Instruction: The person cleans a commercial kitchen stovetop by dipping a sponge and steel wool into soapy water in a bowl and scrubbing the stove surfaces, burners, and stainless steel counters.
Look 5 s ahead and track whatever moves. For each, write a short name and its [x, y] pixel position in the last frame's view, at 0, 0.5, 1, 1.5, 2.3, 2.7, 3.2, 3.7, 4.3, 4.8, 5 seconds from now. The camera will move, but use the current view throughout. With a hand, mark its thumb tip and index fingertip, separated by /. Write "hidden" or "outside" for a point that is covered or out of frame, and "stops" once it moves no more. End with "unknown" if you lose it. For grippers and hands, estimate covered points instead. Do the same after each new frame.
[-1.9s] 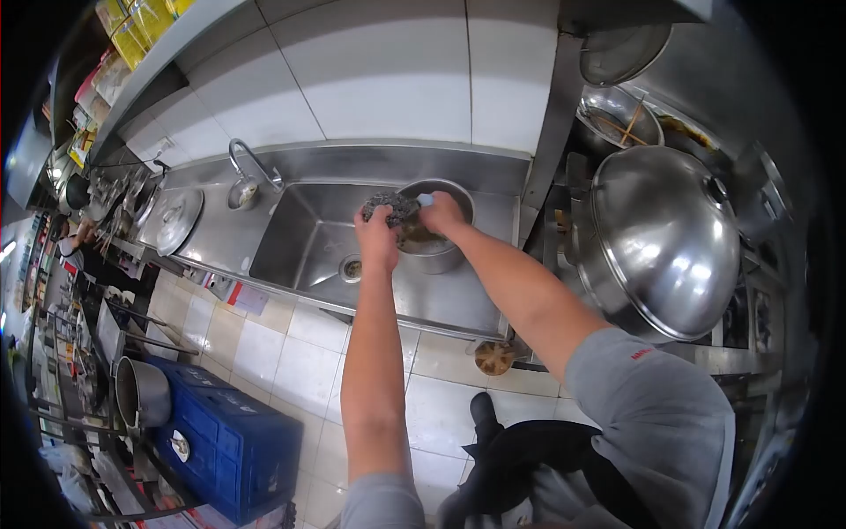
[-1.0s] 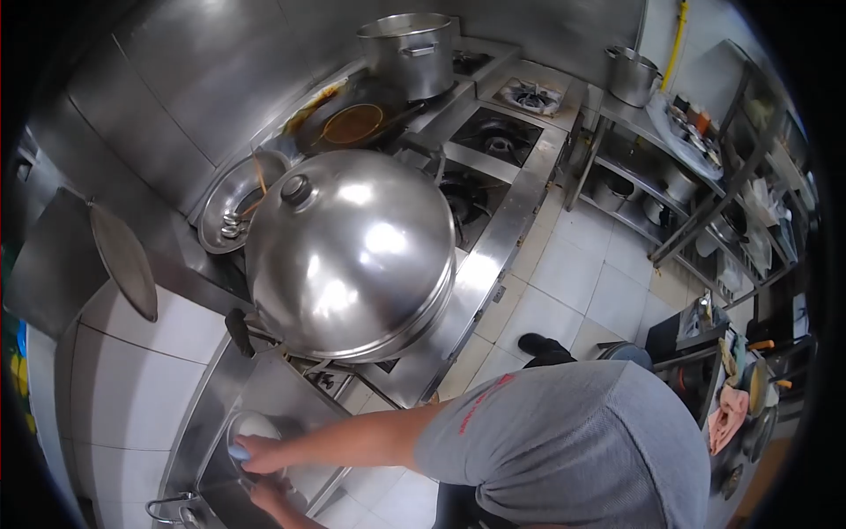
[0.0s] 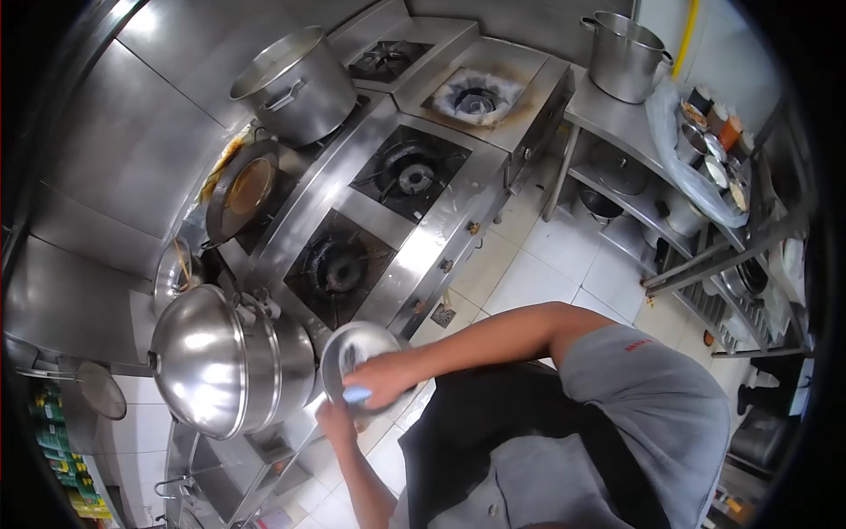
round metal bowl: [362, 362] [388, 166] [382, 141] [384, 125] stops
blue and green sponge: [356, 394] [384, 158] [384, 119] [381, 100] [388, 102] [387, 88] [382, 99] [385, 88] [413, 78] [412, 106] [437, 119]
steel wool scrubber: hidden hidden hidden hidden hidden [389, 107] [382, 132] [377, 116] [406, 74] [408, 94] [436, 101]
left hand: [337, 398]/[342, 405] [359, 185]/[364, 188] [358, 156]/[360, 160] [389, 125]/[368, 117] [390, 133]/[373, 136] [371, 123]/[357, 114] [401, 141]/[387, 138] [386, 130]/[368, 130] [415, 98]/[397, 89] [399, 130]/[390, 129] [401, 131]/[391, 130]
right hand: [373, 403]/[350, 390] [390, 167]/[374, 153] [392, 122]/[376, 112] [379, 102]/[373, 97] [385, 102]/[383, 102] [390, 92]/[388, 89] [380, 99]/[379, 99] [385, 90]/[381, 88] [408, 83]/[407, 81] [415, 114]/[413, 105] [437, 124]/[436, 115]

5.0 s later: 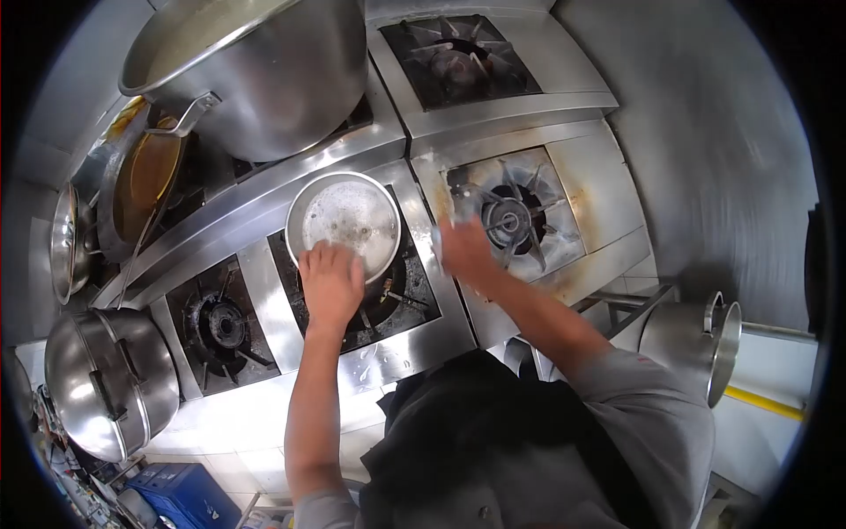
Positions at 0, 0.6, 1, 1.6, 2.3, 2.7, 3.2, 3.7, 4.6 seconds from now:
round metal bowl: [344, 229] [332, 210] [335, 210] [350, 205] [359, 209] [361, 208] [369, 209] [348, 204] [351, 205]
blue and green sponge: [440, 235] [420, 168] [447, 229] [452, 202] [562, 279] [571, 274] [518, 299] [518, 301] [565, 279]
steel wool scrubber: [461, 212] [429, 161] [464, 213] [465, 197] hidden hidden hidden hidden [575, 280]
left hand: [361, 263]/[350, 247] [357, 260]/[346, 260] [366, 258]/[346, 262] [376, 250]/[355, 255] [380, 249]/[354, 254] [381, 249]/[356, 251] [360, 255]/[342, 218] [324, 241]/[288, 219] [334, 244]/[309, 231]
right hand: [434, 246]/[444, 228] [417, 195]/[431, 182] [438, 239]/[453, 226] [433, 219]/[447, 209] [541, 285]/[554, 282] [557, 278]/[573, 276] [509, 311]/[521, 299] [512, 316]/[519, 297] [552, 293]/[562, 278]

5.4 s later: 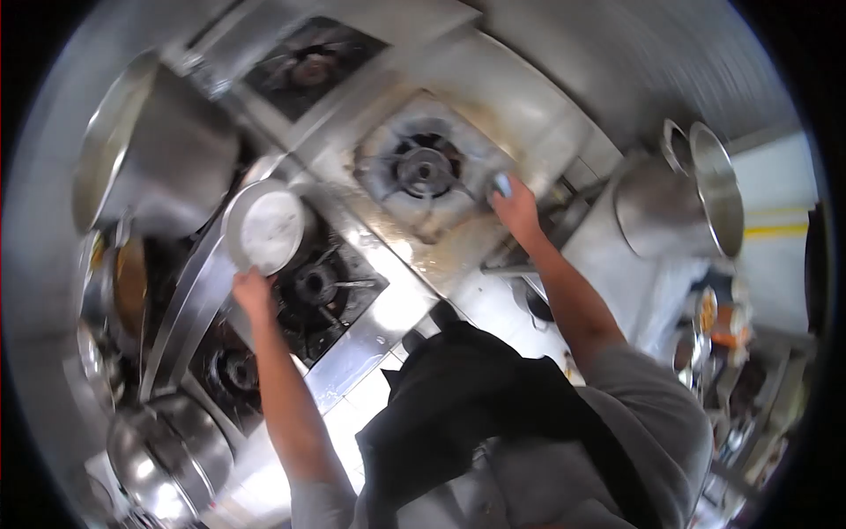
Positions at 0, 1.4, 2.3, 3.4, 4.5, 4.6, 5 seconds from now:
blue and green sponge: [502, 185] [331, 193] hidden [411, 244] [521, 166] [518, 171] [543, 147]
steel wool scrubber: [492, 188] [339, 177] hidden [418, 236] hidden hidden [533, 146]
left hand: [255, 264]/[253, 263] [257, 273]/[259, 282] [262, 278]/[261, 281] [290, 336]/[287, 329] [353, 322]/[351, 315] stops
right hand: [496, 192]/[501, 182] [337, 209]/[337, 199] [344, 199]/[350, 194] [403, 270]/[407, 260] [504, 184]/[516, 172] [507, 182]/[520, 171] [536, 151]/[546, 145]

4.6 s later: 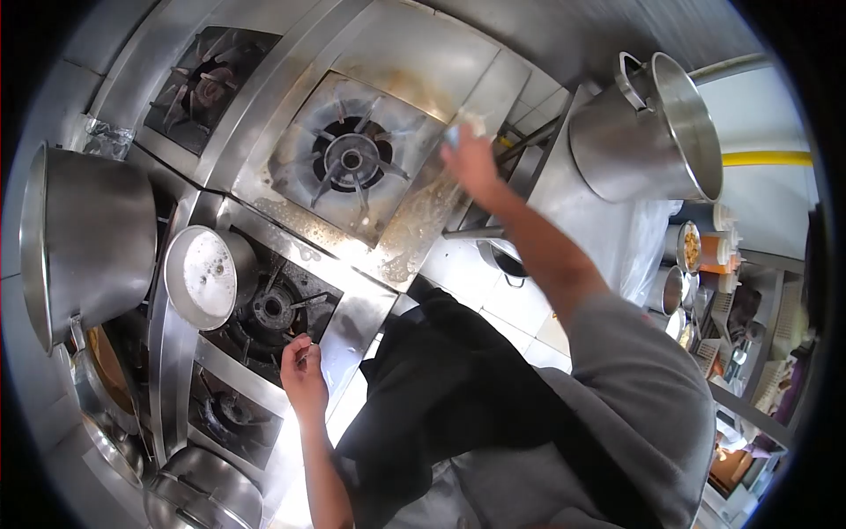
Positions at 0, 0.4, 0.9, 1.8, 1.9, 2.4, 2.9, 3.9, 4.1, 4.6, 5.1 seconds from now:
blue and green sponge: [452, 136] [474, 105] [453, 139] [441, 133] [438, 142] [407, 204] [393, 215] [414, 187] [455, 135] [434, 95] [400, 64]
steel wool scrubber: hidden [462, 107] hidden hidden hidden [404, 198] [389, 212] [414, 180] [449, 137] [428, 98] [393, 72]
left hand: [313, 350]/[309, 342] [313, 350]/[308, 341] [312, 352]/[307, 344] [321, 352]/[317, 346] [320, 356]/[317, 350] [328, 345]/[324, 339] [311, 354]/[306, 346] [317, 364]/[312, 357] [330, 355]/[325, 348] [355, 323]/[349, 317] [367, 307]/[359, 299]
right hand: [443, 152]/[455, 135] [467, 112]/[478, 101] [446, 154]/[455, 139] [434, 145]/[450, 134] [432, 153]/[447, 141] [401, 215]/[412, 201] [390, 219]/[400, 208] [412, 205]/[415, 188] [439, 168]/[447, 155] [434, 105]/[435, 94] [406, 75]/[397, 65]

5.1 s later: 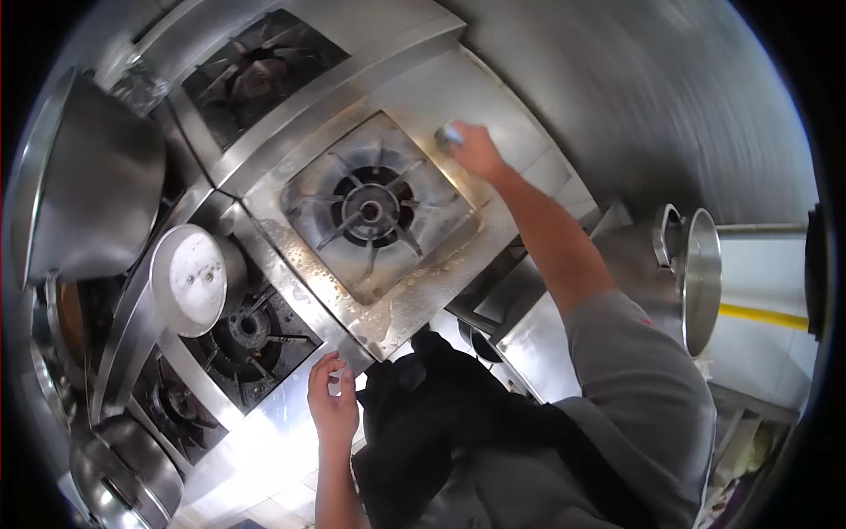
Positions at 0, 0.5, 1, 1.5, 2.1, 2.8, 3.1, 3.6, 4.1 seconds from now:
blue and green sponge: [453, 134] [164, 286] [181, 261] [418, 103] [446, 151] [452, 166] [459, 172] [431, 138] [460, 167]
steel wool scrubber: [444, 139] [169, 299] [181, 284] [403, 117] [441, 156] [446, 174] [453, 179] [426, 148] [451, 175]
left hand: [348, 374]/[342, 365] [219, 359]/[201, 348] [207, 344]/[191, 333] [213, 334]/[196, 323] [215, 331]/[199, 314] [211, 334]/[195, 316] stops
right hand: [455, 148]/[450, 134] [182, 294]/[169, 290] [181, 280]/[175, 265] [411, 112]/[406, 96] [455, 165]/[438, 154] [451, 173]/[432, 162] [464, 187]/[447, 178] [441, 156]/[423, 147] [471, 182]/[462, 160]

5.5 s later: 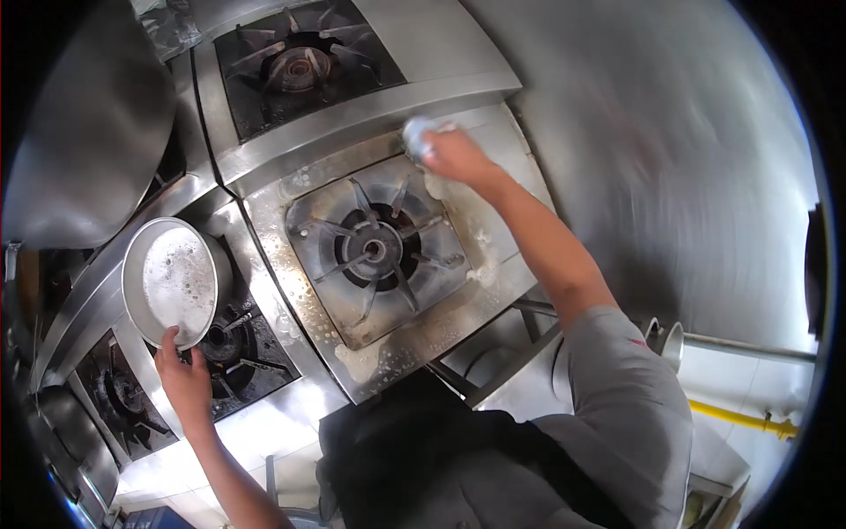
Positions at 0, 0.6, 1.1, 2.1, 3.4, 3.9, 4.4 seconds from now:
blue and green sponge: [419, 136] [457, 195] [463, 195] [470, 222] [420, 141] [419, 144] [488, 133]
steel wool scrubber: [414, 149] [444, 200] [455, 204] [458, 224] [411, 152] [407, 152] [460, 158]
right hand: [432, 146]/[432, 132] [453, 211]/[449, 187] [458, 217]/[463, 192] [467, 249]/[460, 240] [431, 149]/[423, 135] [425, 161]/[419, 148] [487, 144]/[490, 134]

